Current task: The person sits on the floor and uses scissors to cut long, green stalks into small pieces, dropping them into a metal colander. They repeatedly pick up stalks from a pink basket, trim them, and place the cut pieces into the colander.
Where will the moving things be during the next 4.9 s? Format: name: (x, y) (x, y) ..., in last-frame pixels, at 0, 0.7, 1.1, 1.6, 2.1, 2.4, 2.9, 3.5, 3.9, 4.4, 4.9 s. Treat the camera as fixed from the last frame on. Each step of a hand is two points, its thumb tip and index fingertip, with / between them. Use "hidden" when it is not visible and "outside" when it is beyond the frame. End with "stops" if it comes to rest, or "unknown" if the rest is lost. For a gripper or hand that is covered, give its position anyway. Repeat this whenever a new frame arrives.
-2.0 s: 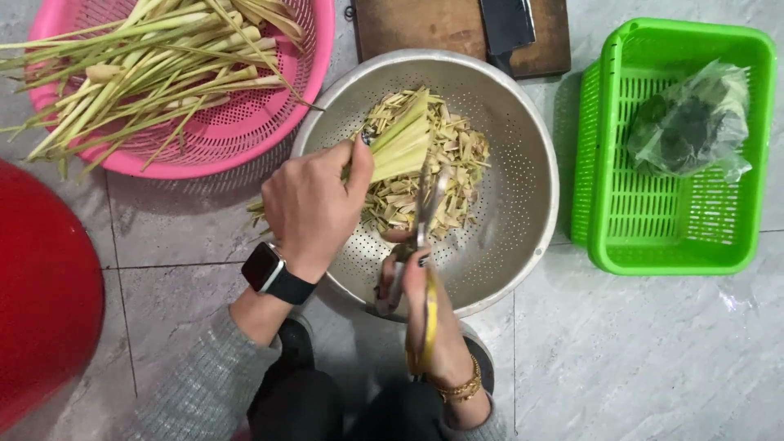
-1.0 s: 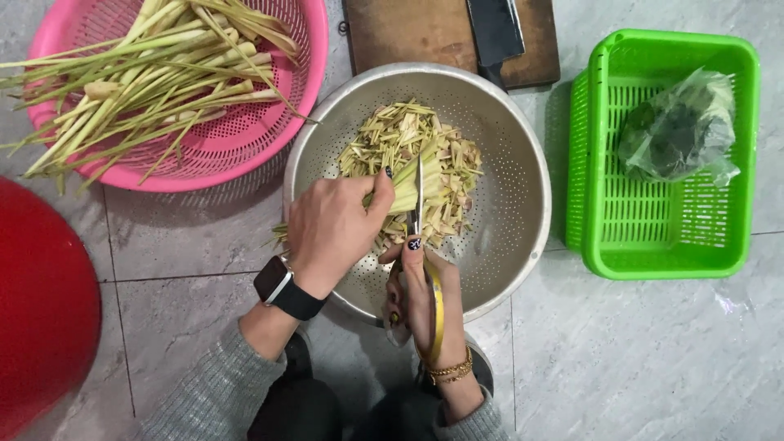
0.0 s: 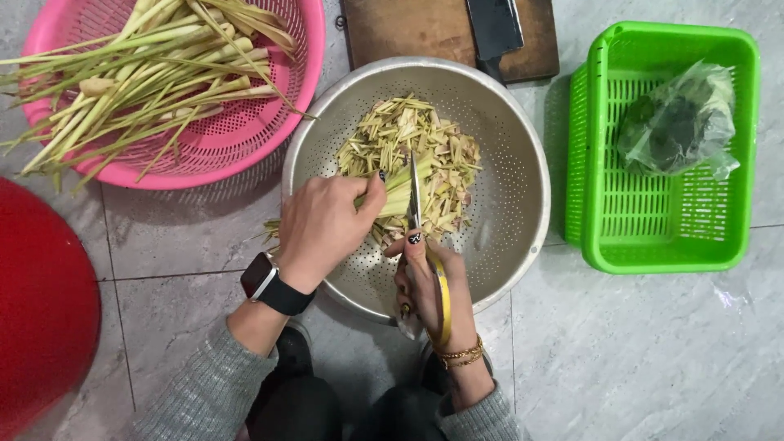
yellow-handled scissors: (415, 228) (463, 214) (475, 209) (404, 233) (409, 230) (417, 225) (414, 223) (445, 241) (458, 238) (454, 200) (478, 193)
bundle of thin lemongrass stalks: (390, 194) (396, 231) (407, 226) (386, 167) (395, 182) (405, 190) (406, 197) (407, 184) (421, 211) (407, 212) (416, 222)
left hand: (379, 176)/(355, 227) (424, 213)/(387, 258) (410, 208)/(379, 258) (378, 154)/(363, 195) (391, 172)/(370, 216) (395, 170)/(378, 227) (395, 173)/(379, 228) (410, 166)/(407, 193) (418, 184)/(408, 237) (397, 192)/(379, 249) (402, 203)/(379, 259)
right hand: (414, 232)/(387, 256) (413, 196)/(424, 215) (443, 213)/(438, 220) (396, 245)/(362, 244) (409, 235)/(378, 268) (415, 231)/(387, 261) (420, 220)/(380, 269) (442, 243)/(397, 257) (451, 216)/(425, 239) (409, 199)/(419, 208) (429, 200)/(436, 192)

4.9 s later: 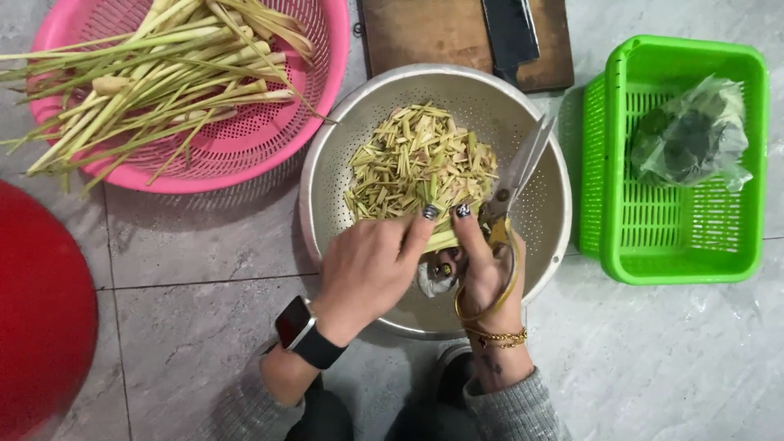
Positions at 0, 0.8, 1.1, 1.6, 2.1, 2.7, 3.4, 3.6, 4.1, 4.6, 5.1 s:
yellow-handled scissors: (500, 206) (420, 229) (420, 233) (423, 228) (443, 230) (481, 215) (439, 236) (410, 233) (419, 229) (440, 223) (480, 213)
bundle of thin lemongrass stalks: (437, 235) (408, 193) (408, 192) (410, 197) (414, 196) (430, 236) (407, 169) (405, 173) (409, 192) (422, 198) (429, 235)
left hand: (427, 216)/(401, 273) (398, 172)/(388, 212) (398, 176)/(387, 218) (399, 180)/(384, 224) (402, 186)/(391, 232) (427, 216)/(412, 270) (391, 160)/(384, 208) (393, 164)/(384, 200) (402, 179)/(379, 220) (413, 181)/(403, 233) (429, 207)/(411, 265)
right hand: (451, 213)/(454, 205) (434, 243)/(430, 229) (414, 242)/(389, 262) (417, 238)/(392, 263) (439, 235)/(406, 249) (434, 215)/(430, 228) (446, 227)/(397, 228) (405, 245)/(373, 260) (413, 239)/(392, 254) (440, 219)/(401, 241) (434, 221)/(441, 221)

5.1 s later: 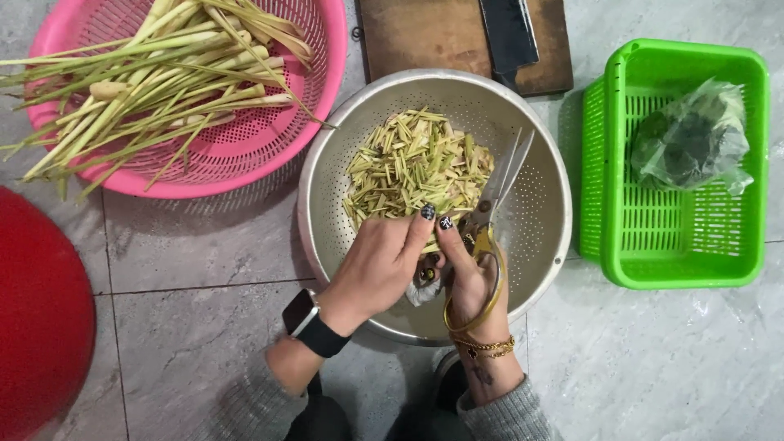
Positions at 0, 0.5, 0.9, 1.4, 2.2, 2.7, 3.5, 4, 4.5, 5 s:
yellow-handled scissors: (483, 216) (493, 215) (434, 234) (414, 236) (425, 233) (467, 215) (487, 218) (500, 214) (436, 236) (414, 240)
bundle of thin lemongrass stalks: (431, 238) (432, 235) (415, 165) (414, 183) (423, 191) (432, 219) (434, 230) (437, 227) (420, 169) (416, 172)
left hand: (430, 210)/(413, 269) (424, 210)/(410, 265) (397, 163)/(396, 196) (407, 176)/(394, 218) (418, 180)/(407, 223) (424, 191)/(422, 242) (430, 201)/(421, 255) (425, 212)/(423, 246) (403, 169)/(415, 175) (405, 162)/(406, 194)
right hand: (436, 224)/(443, 224) (442, 222)/(447, 214) (437, 233)/(393, 261) (420, 238)/(393, 297) (417, 241)/(417, 276) (445, 214)/(429, 237) (440, 214)/(440, 217) (445, 211)/(445, 216) (445, 237)/(399, 274) (401, 259)/(422, 229)

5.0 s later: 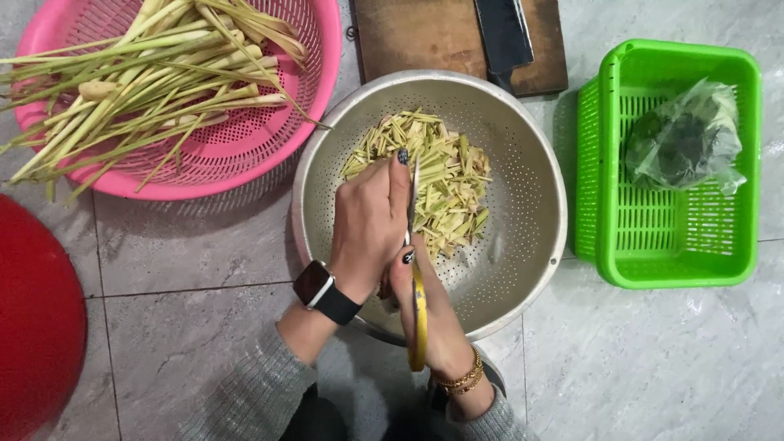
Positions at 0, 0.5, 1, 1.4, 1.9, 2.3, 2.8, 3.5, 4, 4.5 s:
yellow-handled scissors: (410, 243) (414, 238) (418, 235) (415, 238) (484, 228) (465, 243) (439, 246) (461, 251) (466, 259) (427, 260)
short pale lemongrass stalks: hidden hidden hidden hidden hidden hidden hidden (133, 30) (130, 4) (307, 151)
left hand: (401, 164)/(401, 197) (404, 177)/(404, 212) (407, 170)/(402, 213) (404, 167)/(393, 211) (374, 169)/(383, 161) (373, 202)/(384, 169) (249, 21)/(202, 2) (116, 92)/(106, 65) (156, 61)/(148, 32) (396, 175)/(391, 161)
right hand: (397, 261)/(418, 231) (400, 248)/(397, 242) (403, 243)/(399, 276) (404, 246)/(387, 267) (471, 232)/(447, 250) (441, 257)/(446, 246) (427, 275)/(444, 251) (448, 285)/(458, 251) (440, 280)/(445, 254) (395, 298)/(420, 255)

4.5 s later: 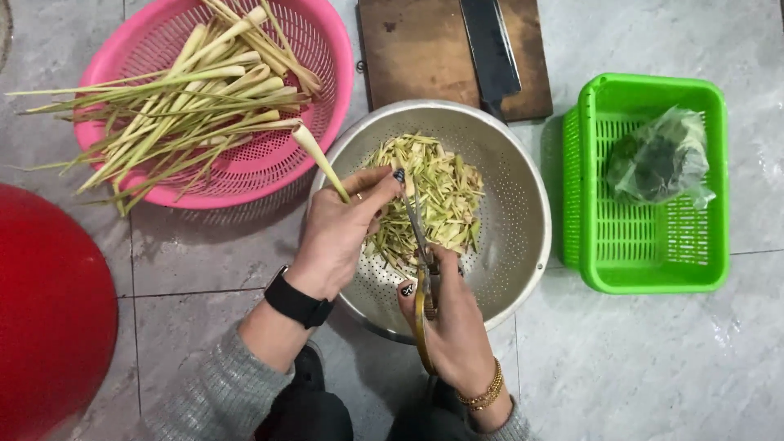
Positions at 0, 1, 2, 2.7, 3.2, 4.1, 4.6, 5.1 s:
yellow-handled scissors: (425, 260) (425, 248) (431, 258) (424, 257) (426, 259) (454, 248) (422, 269) (425, 269)
short pale lemongrass stalks: (325, 165) (325, 175) (320, 169) (333, 186) (334, 185) (353, 117) hidden hidden
left hand: (399, 186)/(394, 174) (394, 195)/(388, 185) (390, 191)/(388, 180) (400, 207)/(394, 196) (401, 207)/(394, 200) (334, 147)/(335, 146) (225, 98)/(237, 43) (238, 84)/(235, 61)
right hand: (397, 293)/(419, 256) (403, 280)/(432, 243) (408, 291)/(426, 255) (402, 288)/(419, 256) (400, 285)/(426, 249) (439, 273)/(451, 247) (423, 297)/(437, 260) (425, 298)/(437, 264)

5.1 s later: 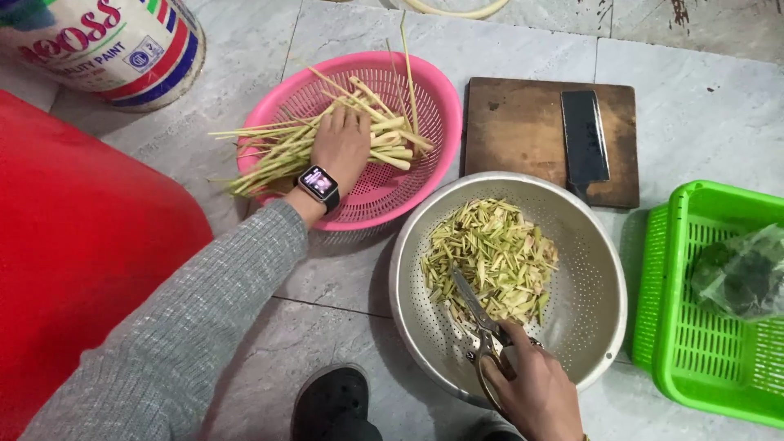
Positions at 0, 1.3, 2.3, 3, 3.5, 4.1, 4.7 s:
yellow-handled scissors: (488, 331) (472, 345) (466, 336) (466, 340) (527, 336) (544, 347) (544, 347)
bunch of long lemongrass stalks: (355, 127) (369, 141) (362, 117) (409, 85) (560, 236) (608, 317) (638, 324)
left hand: (358, 136)/(361, 118) (351, 183)/(355, 148) (371, 114)/(396, 115) (464, 35)/(435, 67) (545, 180)/(548, 212) (575, 303)/(583, 273) (508, 239)/(545, 235)
right hand: (484, 359)/(500, 328) (470, 370)/(487, 337) (459, 363)/(481, 330) (470, 368)/(481, 328) (520, 346)/(539, 293) (703, 330)/(635, 302) (656, 297)/(614, 299)

